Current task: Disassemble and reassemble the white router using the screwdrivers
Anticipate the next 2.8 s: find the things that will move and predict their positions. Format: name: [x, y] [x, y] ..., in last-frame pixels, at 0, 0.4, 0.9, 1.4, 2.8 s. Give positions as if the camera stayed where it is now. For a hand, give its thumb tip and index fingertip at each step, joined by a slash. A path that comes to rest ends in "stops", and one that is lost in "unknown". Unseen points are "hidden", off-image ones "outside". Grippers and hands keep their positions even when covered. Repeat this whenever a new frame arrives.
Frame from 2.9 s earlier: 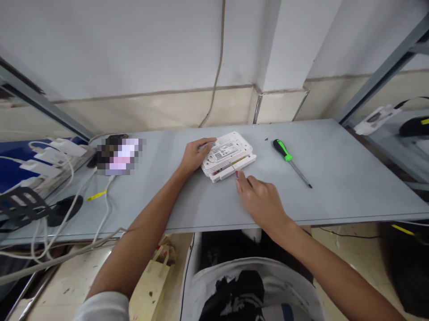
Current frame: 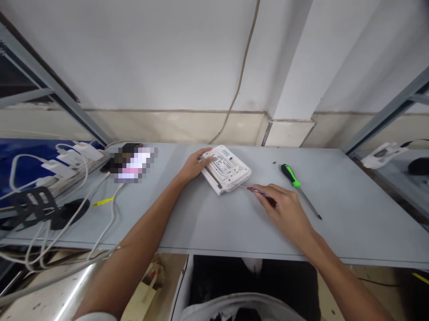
small red and purple screwdriver: [256, 192] [248, 194] [254, 197] [261, 189] [276, 203]
left hand: [214, 157]/[214, 151] [214, 157]/[214, 150] [213, 157]/[213, 150] [213, 157]/[213, 150] [242, 158]/[225, 147]
right hand: [258, 192]/[250, 188] [259, 204]/[244, 190] [257, 197]/[251, 192] [264, 192]/[260, 184] [279, 208]/[275, 199]

